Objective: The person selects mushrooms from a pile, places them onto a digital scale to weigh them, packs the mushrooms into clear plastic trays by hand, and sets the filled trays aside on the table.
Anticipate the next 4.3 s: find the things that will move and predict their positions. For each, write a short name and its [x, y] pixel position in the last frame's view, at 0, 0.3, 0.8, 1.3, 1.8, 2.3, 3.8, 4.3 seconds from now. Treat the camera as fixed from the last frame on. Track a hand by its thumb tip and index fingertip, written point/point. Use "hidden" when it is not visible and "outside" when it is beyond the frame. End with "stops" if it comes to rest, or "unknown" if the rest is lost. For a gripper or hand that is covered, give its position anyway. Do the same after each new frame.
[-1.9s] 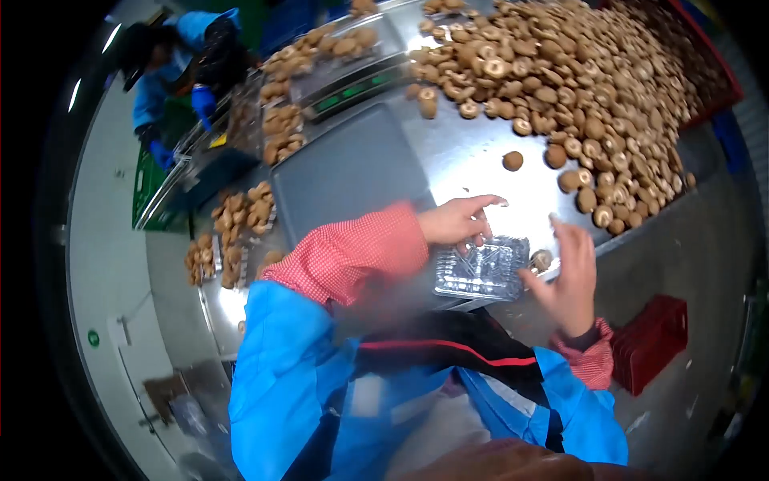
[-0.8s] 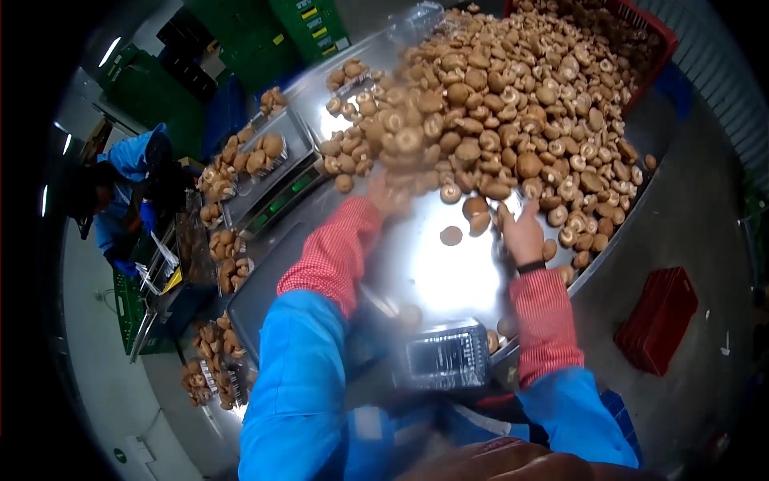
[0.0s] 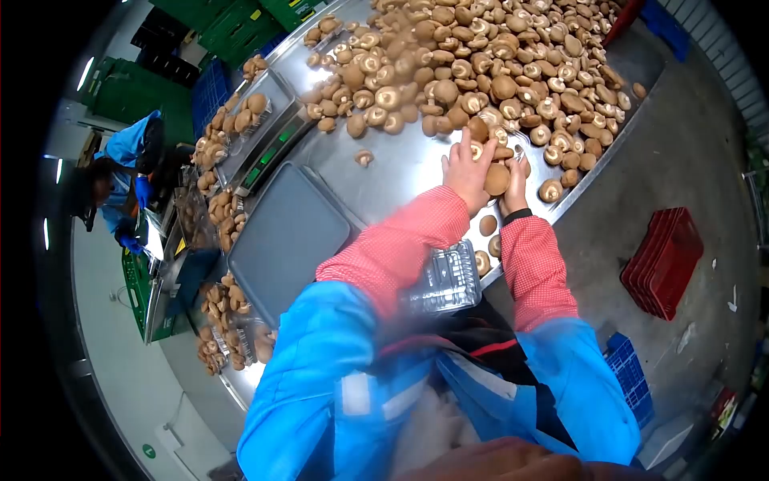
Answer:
clear plastic mushroom tray: [493, 166] [492, 166] [369, 179] [295, 242] [283, 250] [275, 266] [188, 257] [169, 252]
stack of clear plastic trays: [440, 279] [440, 279] [440, 279] [440, 279] [440, 279] [440, 279] [423, 280] [426, 276]
left hand: [487, 190]/[492, 139] [455, 172]/[437, 138] [325, 202]/[331, 193] [256, 252]/[259, 241] [292, 275]/[254, 249] [239, 278]/[229, 266] [197, 280]/[198, 280] [184, 251]/[191, 246]
right hand: [506, 159]/[513, 147] [515, 165]/[515, 153] [466, 175]/[464, 163] [362, 202]/[363, 183] [271, 229]/[271, 209] [308, 232]/[302, 215] [390, 299]/[399, 303] [395, 296]/[401, 297]

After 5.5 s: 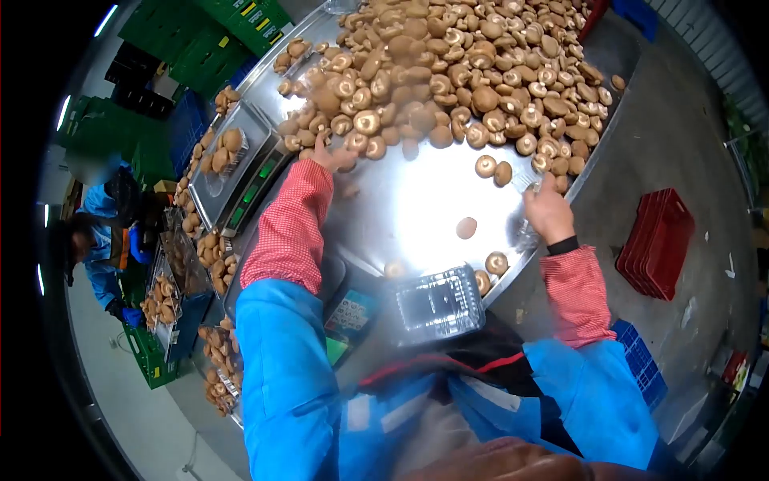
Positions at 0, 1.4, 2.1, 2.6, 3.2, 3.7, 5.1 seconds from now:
clear plastic mushroom tray: [529, 204] [446, 202] [293, 254] [283, 283] [277, 297] [276, 288] [271, 300]
left hand: [362, 155]/[319, 134] [414, 209]/[416, 198] [260, 278]/[266, 269] [238, 316]/[238, 307] [269, 332]/[254, 319] [260, 318]/[255, 314] [269, 323]/[245, 314]
right hand: [532, 192]/[551, 173] [478, 180]/[469, 173] [401, 242]/[404, 220] [353, 278]/[348, 260] [290, 340]/[278, 336] [290, 276]/[289, 270] [327, 305]/[306, 291]

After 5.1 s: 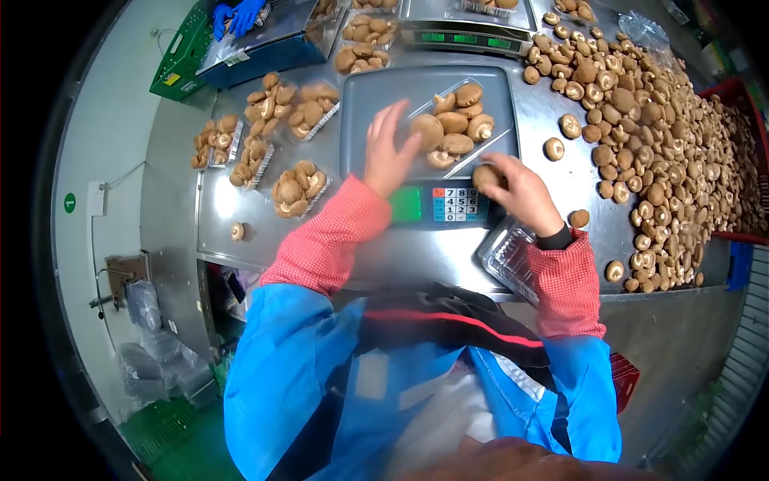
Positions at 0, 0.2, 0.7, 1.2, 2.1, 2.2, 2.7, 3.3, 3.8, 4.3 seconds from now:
clear plastic mushroom tray: [452, 125] [454, 125] [450, 128] [450, 126] [273, 28] [271, 17] stops
clear plastic mushroom tray: hidden hidden hidden [529, 258] [513, 255] [511, 254] [550, 190] [624, 256] [624, 167] [629, 211]
stack of clear plastic trays: [511, 259] [511, 259] [511, 259] [526, 261] [508, 259] [507, 259] [535, 265] [522, 262] stops
brown shiitake mushroom: [487, 178] [498, 152] [524, 192] [524, 192] [524, 192] [524, 192] hidden hidden hidden hidden
left hand: [419, 136]/[407, 104] [442, 163]/[433, 121] [410, 144]/[385, 104] [418, 159]/[407, 159] [286, 47]/[279, 45] [273, 35]/[276, 37] [545, 187]/[557, 166] [566, 149]/[563, 99] [595, 172]/[605, 126] [616, 233]/[639, 189]
right hand: [489, 183]/[488, 155] [497, 165]/[508, 133] [520, 176]/[528, 156] [513, 292]/[518, 289] [548, 271]/[549, 272] [547, 270]/[547, 270] [525, 245]/[548, 231] [638, 249]/[647, 253] [629, 172]/[633, 180] [628, 221]/[628, 213]

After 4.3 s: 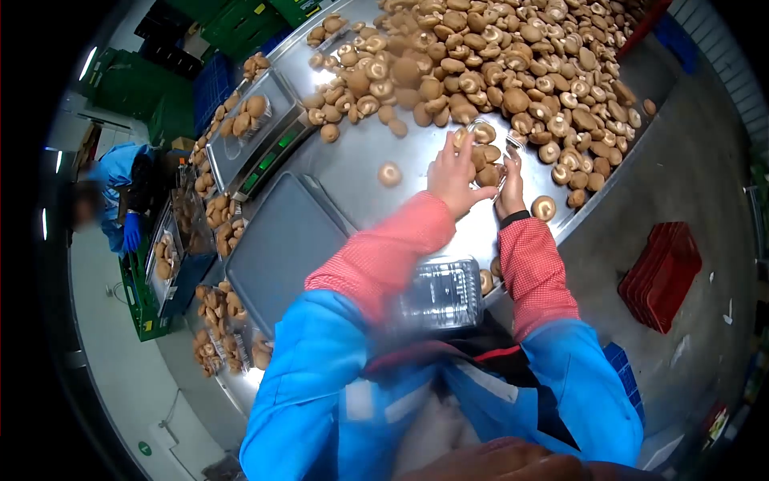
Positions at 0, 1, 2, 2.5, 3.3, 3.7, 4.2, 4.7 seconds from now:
clear plastic mushroom tray: [483, 159] [381, 202] [283, 269] [283, 269] [283, 269] [283, 269] [289, 269] [290, 266]
brown shiitake mushroom: [543, 208] [518, 201] [360, 228] [334, 247] [334, 247] [334, 247] [334, 247] [327, 244]
brown shiitake mushroom: hidden hidden [354, 263] [395, 232] [295, 275] stops
brown shiitake mushroom: hidden hidden [387, 173] [387, 173] [389, 173] [390, 173] [334, 214] hidden
left hand: [492, 189]/[471, 131] [348, 219]/[352, 202] [257, 252]/[252, 232] [260, 279]/[243, 259] [256, 287]/[244, 273] [254, 299]/[248, 288] [308, 286]/[269, 251] [299, 280]/[257, 254]
right hand: [506, 158]/[506, 146] [511, 210]/[519, 192] [343, 254]/[347, 226] [393, 233]/[391, 213] [350, 182]/[348, 168] [387, 172]/[395, 157] [337, 211]/[338, 195] [294, 241]/[286, 239]

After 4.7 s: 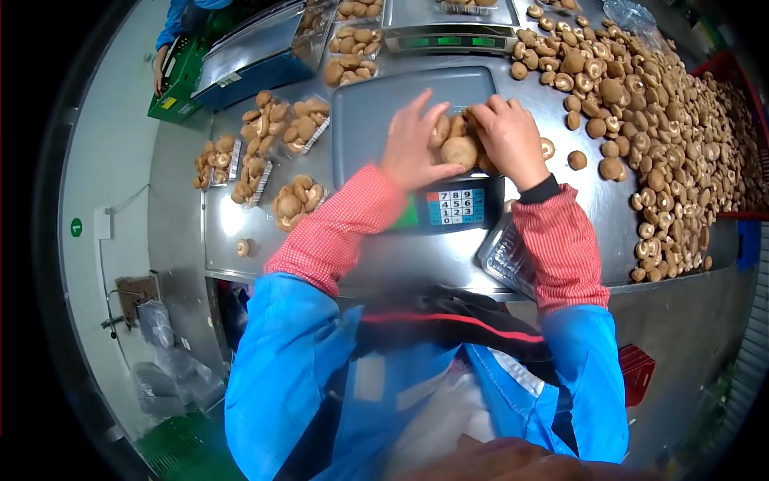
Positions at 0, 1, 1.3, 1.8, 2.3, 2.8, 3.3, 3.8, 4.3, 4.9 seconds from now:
clear plastic mushroom tray: [463, 141] [429, 127] [324, 49] [269, 28] stops
clear plastic mushroom tray: hidden [528, 253] [530, 252] [530, 253] [558, 200] [610, 251] [618, 185] [609, 161] [605, 205] [547, 156]
stack of clear plastic trays: [508, 256] [526, 256] [527, 255] [530, 257] [513, 256] stops
brown shiitake mushroom: [482, 151] [465, 137] [356, 38] hidden hidden hidden hidden hidden hidden hidden
brown shiitake mushroom: [458, 152] [427, 130] [322, 50] hidden hidden hidden hidden hidden hidden hidden
left hand: [461, 160]/[445, 103] [376, 143]/[375, 137] [296, 76]/[303, 80] [315, 47]/[301, 46] [548, 205]/[563, 180] [597, 149]/[591, 130] [589, 125]/[576, 82] [614, 174]/[620, 122] [587, 173]/[586, 152] [517, 139]/[520, 136]
right hand: [485, 126]/[479, 117] [511, 247]/[519, 244] [509, 287]/[511, 280] [512, 284]/[513, 284] [538, 256]/[550, 244] [627, 247]/[629, 232] [633, 164]/[646, 170] [627, 167]/[632, 161] [639, 217]/[637, 208] [604, 190]/[585, 183]

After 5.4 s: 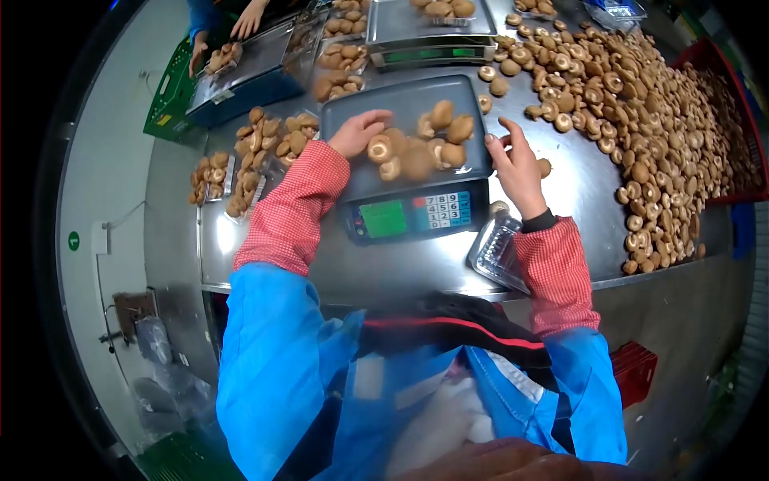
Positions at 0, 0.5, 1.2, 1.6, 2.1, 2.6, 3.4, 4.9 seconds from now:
clear plastic mushroom tray: [421, 144] [425, 150] [415, 153] [415, 153] [415, 153] [420, 149] [403, 146] [252, 51]
stack of clear plastic trays: [499, 253] [499, 253] [499, 253] [499, 253] [499, 253] [499, 253] [499, 253] [517, 259]
brown shiitake mushroom: [442, 114] [442, 114] [442, 114] [426, 89] [498, 129] [505, 172] hidden hidden
left hand: [381, 125]/[390, 115] [421, 178]/[411, 124] [351, 134]/[339, 114] [424, 102]/[428, 78] [495, 143]/[507, 124] [418, 167]/[425, 118] [382, 172]/[374, 164] [483, 155]/[475, 171]
right hand: [488, 140]/[499, 124] [458, 142]/[462, 122] [487, 129]/[489, 114] [492, 178]/[491, 171] [519, 148]/[525, 127] [504, 169]/[506, 164] [442, 151]/[424, 133] [509, 293]/[516, 285]

